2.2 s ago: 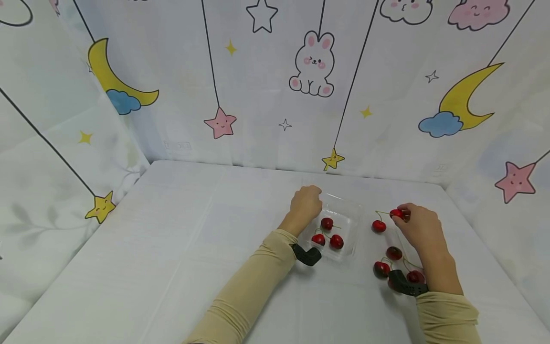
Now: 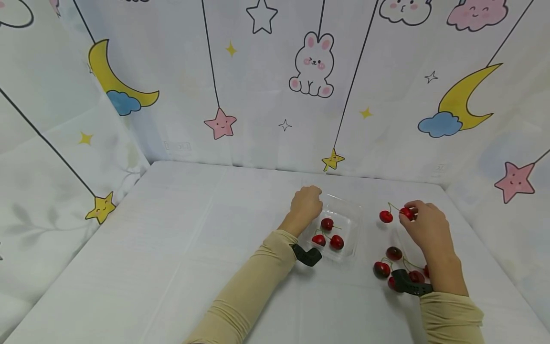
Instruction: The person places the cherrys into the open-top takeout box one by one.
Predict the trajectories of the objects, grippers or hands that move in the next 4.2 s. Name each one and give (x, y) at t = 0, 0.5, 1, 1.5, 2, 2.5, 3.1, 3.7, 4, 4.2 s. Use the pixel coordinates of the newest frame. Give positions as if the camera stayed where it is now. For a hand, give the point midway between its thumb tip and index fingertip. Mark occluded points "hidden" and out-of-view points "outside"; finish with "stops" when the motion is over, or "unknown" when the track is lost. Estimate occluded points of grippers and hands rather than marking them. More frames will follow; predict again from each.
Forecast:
pair of red cherries with linked stems: (407, 213) (404, 212) (401, 209) (399, 208) (397, 207) (396, 205) (394, 205) (392, 204) (388, 203) (387, 203)
right hand: (406, 214) (404, 214) (400, 210) (398, 208) (396, 207) (396, 205) (395, 205) (392, 204) (388, 203) (386, 203)

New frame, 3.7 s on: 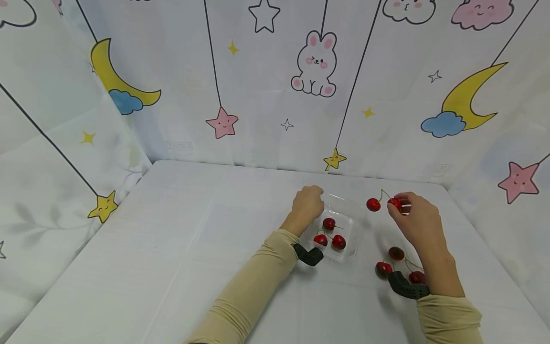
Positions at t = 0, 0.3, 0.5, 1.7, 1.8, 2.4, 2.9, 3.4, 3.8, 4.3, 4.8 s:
pair of red cherries with linked stems: (394, 204) (391, 203) (389, 204) (379, 206) (377, 206) (373, 208) (371, 209) stops
right hand: (394, 204) (391, 203) (389, 203) (379, 207) (378, 207) (372, 210) (370, 211) stops

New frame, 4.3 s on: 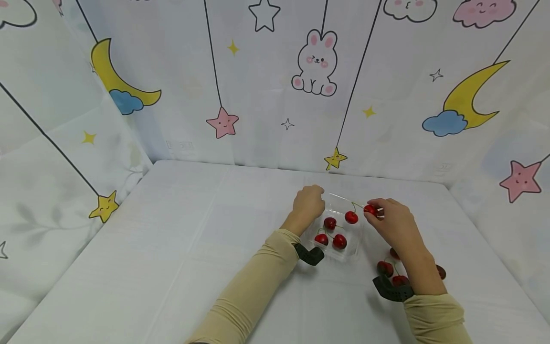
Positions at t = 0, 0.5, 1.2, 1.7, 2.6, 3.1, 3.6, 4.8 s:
pair of red cherries with linked stems: (370, 210) (369, 210) (368, 212) (367, 213) (364, 214) (362, 215) (360, 215) (348, 219)
right hand: (370, 211) (369, 212) (367, 214) (365, 215) (363, 216) (361, 217) (358, 217) (348, 223)

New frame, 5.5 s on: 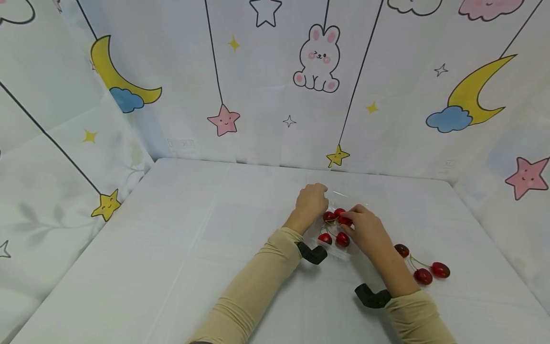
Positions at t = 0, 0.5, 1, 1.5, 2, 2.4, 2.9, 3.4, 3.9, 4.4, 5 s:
right hand: (344, 223) (344, 224) (343, 225) (343, 226) (343, 225) (354, 216) (384, 208) (400, 220) (410, 234) (412, 247) (408, 256)

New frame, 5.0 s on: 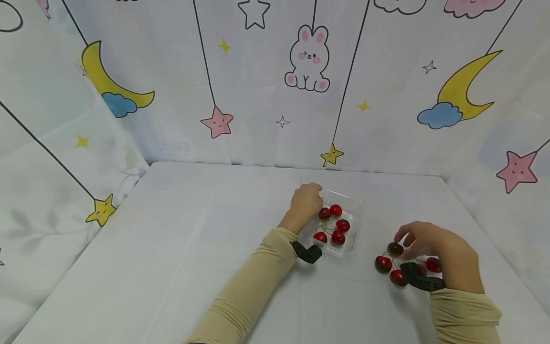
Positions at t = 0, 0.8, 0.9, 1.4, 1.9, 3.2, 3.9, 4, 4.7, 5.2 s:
dark red cherry: (395, 248) (391, 248) (391, 248) (388, 245) (388, 243) (388, 223) (387, 220) (387, 220) (388, 217) (388, 213)
right hand: (401, 252) (395, 251) (394, 251) (391, 249) (391, 247) (387, 228) (386, 224) (386, 223) (387, 220) (386, 216)

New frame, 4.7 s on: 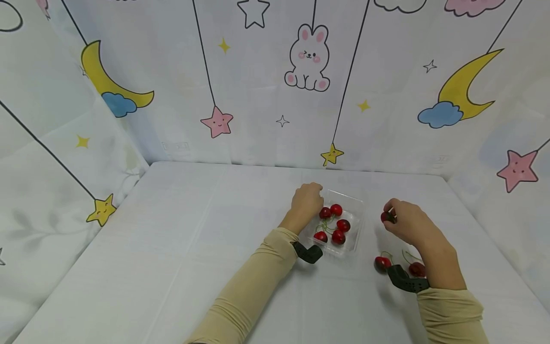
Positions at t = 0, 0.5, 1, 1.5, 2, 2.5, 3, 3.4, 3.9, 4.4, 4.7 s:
dark red cherry: (388, 217) (388, 213) (387, 212) (387, 206) (384, 203) (381, 202) (379, 201) (378, 201) (376, 201) (373, 203) (371, 203)
right hand: (387, 220) (386, 216) (385, 215) (386, 208) (383, 206) (382, 205) (380, 204) (379, 202) (377, 204) (374, 205) (373, 206)

